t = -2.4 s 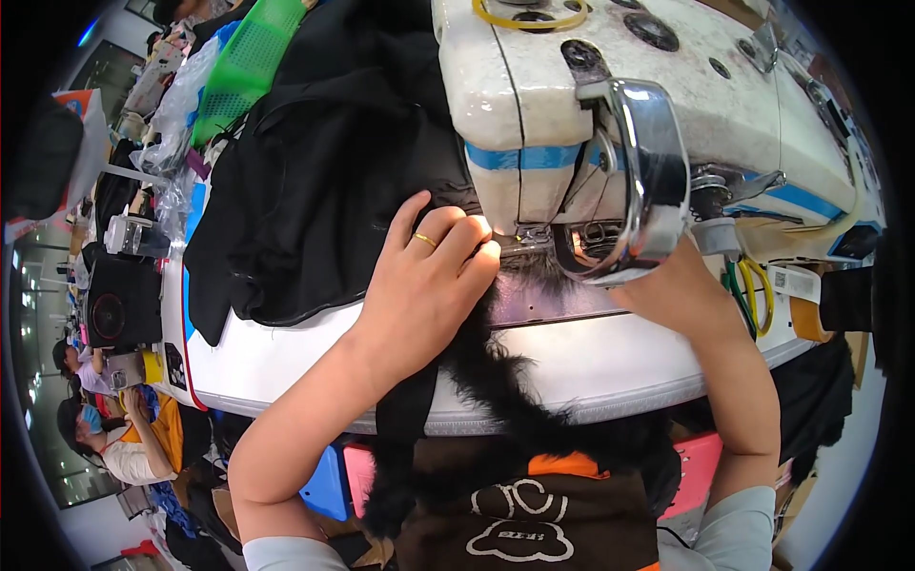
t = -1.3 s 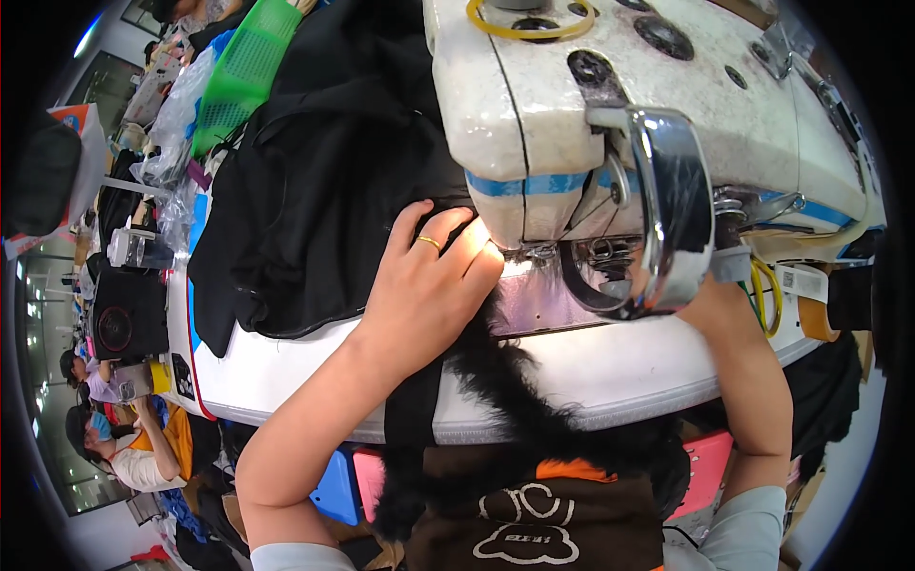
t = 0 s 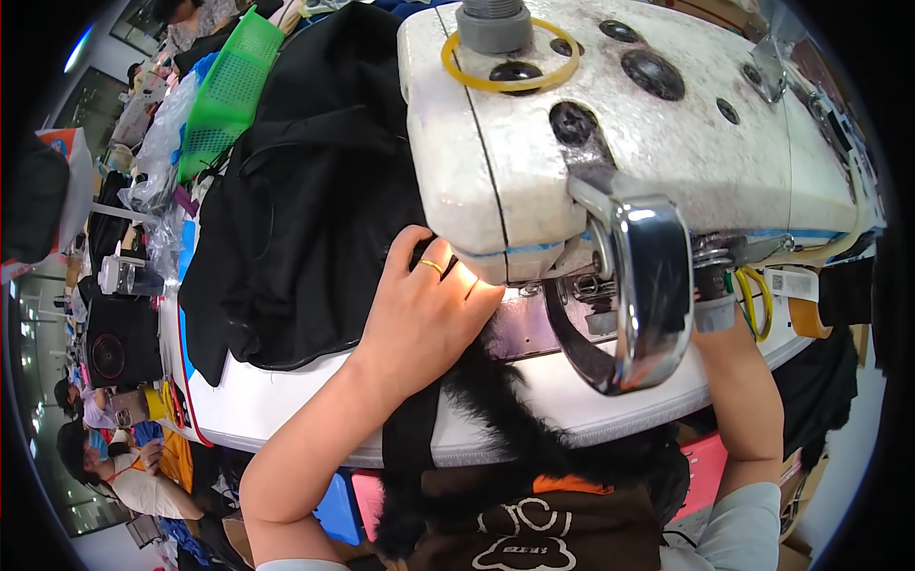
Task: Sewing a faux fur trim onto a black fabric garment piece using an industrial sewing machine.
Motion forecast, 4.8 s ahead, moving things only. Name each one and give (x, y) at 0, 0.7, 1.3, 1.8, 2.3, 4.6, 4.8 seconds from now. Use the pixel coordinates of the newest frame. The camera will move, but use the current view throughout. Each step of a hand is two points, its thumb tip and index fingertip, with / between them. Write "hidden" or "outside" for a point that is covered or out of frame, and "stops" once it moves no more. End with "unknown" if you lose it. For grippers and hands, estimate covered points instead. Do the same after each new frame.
black fabric garment: (315, 221) (313, 220) (292, 219) (307, 222) (302, 223) (273, 225) (272, 235)
left hand: (475, 297)/(476, 299) (478, 297)/(479, 293) (447, 304)/(457, 287) (461, 314)/(468, 304) (466, 317)/(471, 310) (388, 291)/(384, 254) (460, 386)/(464, 360)
right hand: (629, 266)/(592, 249) (597, 302)/(593, 289) (609, 289)/(574, 268) (614, 285)/(587, 269) (614, 284)/(590, 269) (594, 311)/(570, 290) (589, 317)/(562, 291)

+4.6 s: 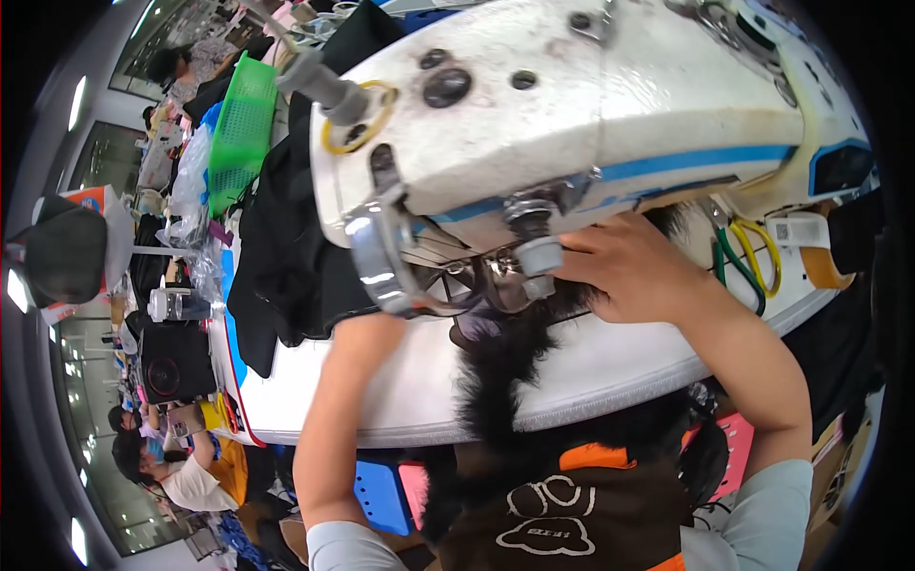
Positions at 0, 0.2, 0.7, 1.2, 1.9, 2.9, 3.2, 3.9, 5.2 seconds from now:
black fabric garment: (289, 250) (287, 259) (283, 226) (305, 231) (319, 235) (326, 226) (324, 226) (322, 224) (312, 224)
black faux fur trim strip: (495, 374) (497, 379) (476, 377) (470, 412) (465, 423) (459, 408) (457, 413) (463, 398) (461, 390)
left hand: (401, 292)/(394, 260) (462, 369)/(458, 345) (406, 283)/(398, 244) (454, 320)/(462, 287) (454, 350)/(459, 315) (472, 320)/(465, 310) (469, 322)/(460, 311) (464, 293)/(464, 289) (475, 282)/(470, 288)
right hand: (588, 288)/(555, 271) (582, 294)/(547, 273) (565, 298)/(530, 265) (562, 294)/(545, 271) (592, 280)/(530, 289) (590, 286)/(575, 273) (584, 285)/(575, 275) (590, 262)/(574, 248) (602, 234)/(561, 221)

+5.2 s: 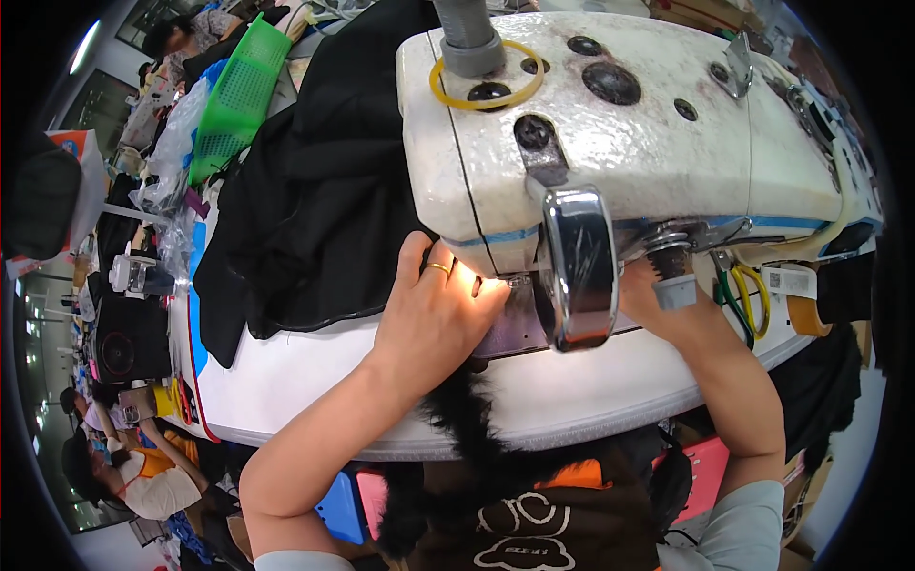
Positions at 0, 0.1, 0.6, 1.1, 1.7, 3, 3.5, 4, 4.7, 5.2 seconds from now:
black fabric garment: (317, 200) (314, 199) (319, 205) (310, 208) (308, 206) (313, 206) (316, 208) (300, 205) (314, 211) (329, 215)
black faux fur trim strip: (457, 403) (459, 403) (469, 424) (459, 413) (460, 408) (458, 405) (457, 426) (461, 399) (444, 405) (445, 410)
left hand: (485, 290)/(479, 296) (481, 294)/(477, 299) (486, 315)/(497, 296) (465, 305)/(474, 293) (467, 296)/(468, 293) (477, 287)/(472, 285) (484, 326)/(491, 308) (455, 236)/(469, 212) (465, 306)/(463, 282) (453, 321)/(471, 289)
right hand: (616, 260)/(580, 240) (614, 259)/(577, 239) (607, 281)/(616, 272) (604, 299)/(581, 281) (601, 287)/(588, 269) (596, 269)/(584, 253) (606, 300)/(588, 285) (572, 279)/(581, 272) (578, 301)/(579, 295) (594, 307)/(589, 294)

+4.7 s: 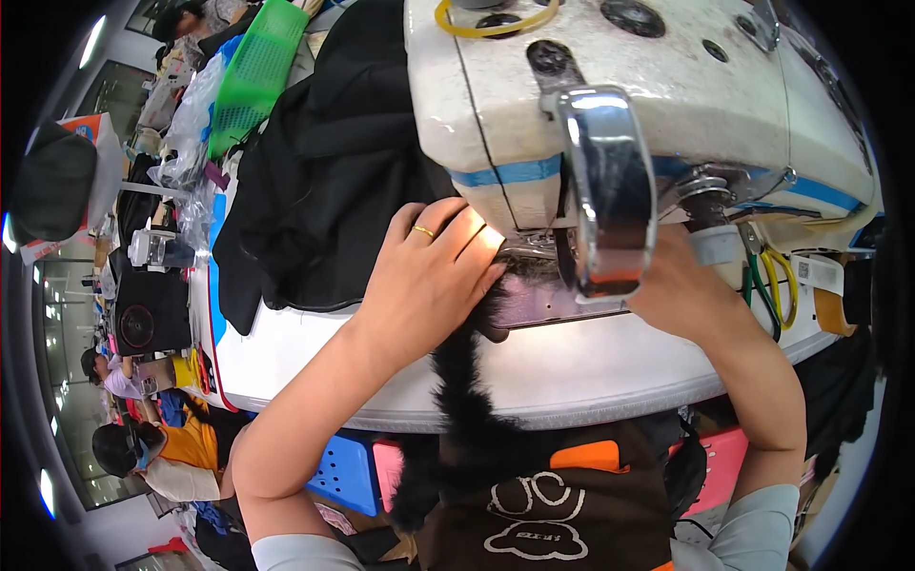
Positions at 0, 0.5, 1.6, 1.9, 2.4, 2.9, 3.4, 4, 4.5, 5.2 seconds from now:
black fabric garment: (332, 174) (347, 178) (340, 178) (328, 180) (338, 180) (349, 170) (339, 177) (333, 163) (336, 172) (352, 175)
black faux fur trim strip: (460, 374) (461, 380) (470, 376) (473, 378) (476, 377) (484, 376) (481, 385) stops
left hand: (486, 273)/(484, 247) (473, 287)/(492, 254) (483, 283)/(501, 260) (490, 275)/(502, 262) (499, 271)/(504, 265) (499, 267)/(502, 265) (499, 275)/(514, 251) (492, 251)/(483, 248) (479, 273)/(507, 248) (484, 271)/(507, 246)
right hand: (604, 273)/(604, 266) (619, 279)/(615, 266) (614, 278)/(606, 263) (625, 261)/(606, 242) (634, 269)/(615, 250) (630, 259)/(609, 239) (642, 244)/(635, 232) (622, 261)/(617, 251) (615, 269)/(596, 251) (619, 262)/(606, 252)

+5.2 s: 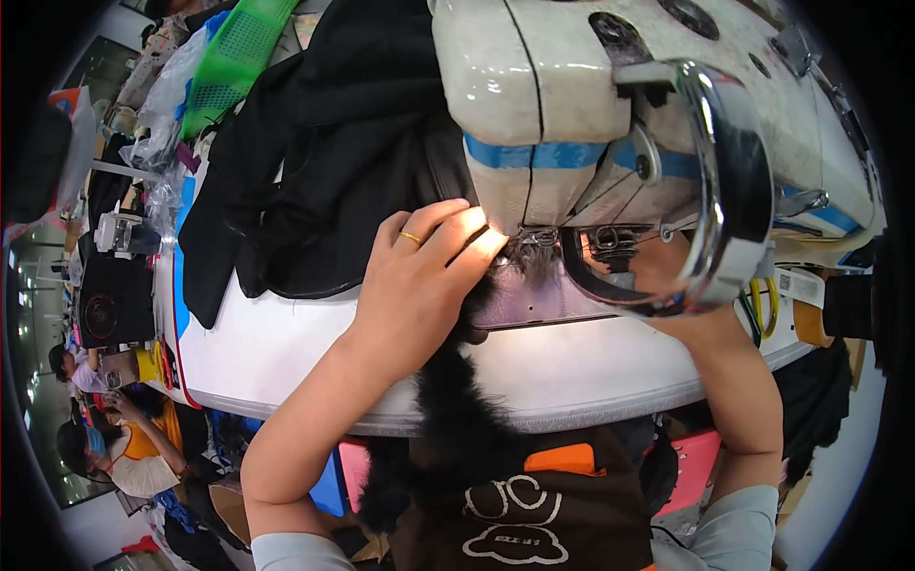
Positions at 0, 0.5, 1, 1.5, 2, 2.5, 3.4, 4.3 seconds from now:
left hand: (463, 269)/(489, 244) (478, 267)/(481, 236) (470, 286)/(501, 257) (465, 277)/(493, 244) (466, 285)/(489, 253) (472, 283)/(483, 264) (470, 261)/(470, 241) (468, 268)/(479, 254)
right hand: (603, 265)/(590, 254) (606, 264)/(602, 242) (599, 255)/(598, 244) (610, 268)/(601, 259) (610, 266)/(604, 255) (616, 265)/(603, 257) (610, 257)/(607, 257) (628, 257)/(626, 251)

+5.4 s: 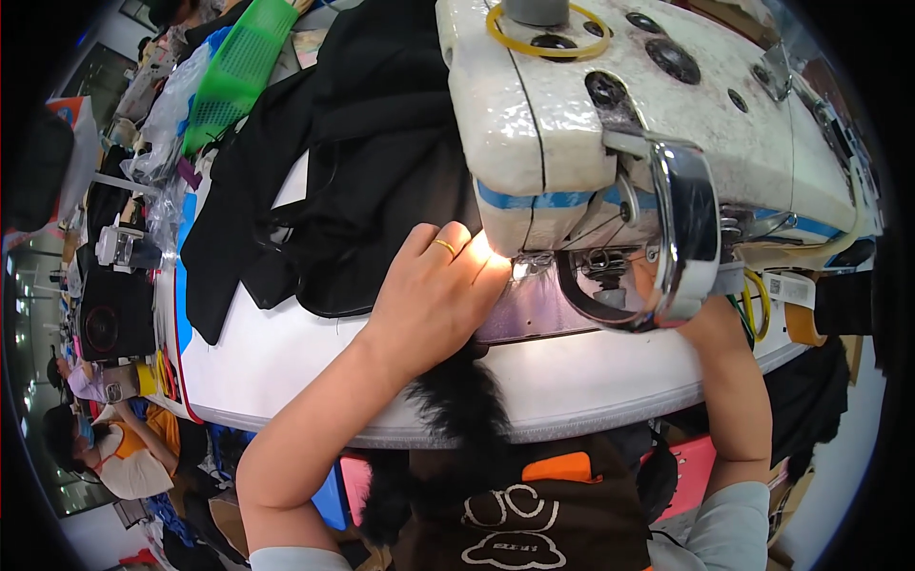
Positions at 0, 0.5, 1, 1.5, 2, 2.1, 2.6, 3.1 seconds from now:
black fabric garment: (357, 174) (340, 177) (270, 180) (272, 178) (274, 216) (271, 213) (267, 237) (252, 243)
black faux fur trim strip: (460, 397) (461, 394) (450, 383) (426, 358) (421, 358) (421, 358) (443, 388) (423, 395)
left hand: (485, 282)/(488, 275) (483, 275)/(479, 276) (459, 263)/(462, 261) (449, 244)/(440, 244) (447, 240)/(435, 243) (448, 240)/(437, 242) (456, 260)/(439, 261) (416, 262)/(414, 246)
right hand: (639, 261)/(634, 258) (636, 250)/(608, 228) (602, 242)/(571, 215) (803, 331)/(821, 324) (811, 327)/(833, 321) (811, 327)/(835, 320) (632, 338)/(631, 299) (538, 248)/(537, 230)

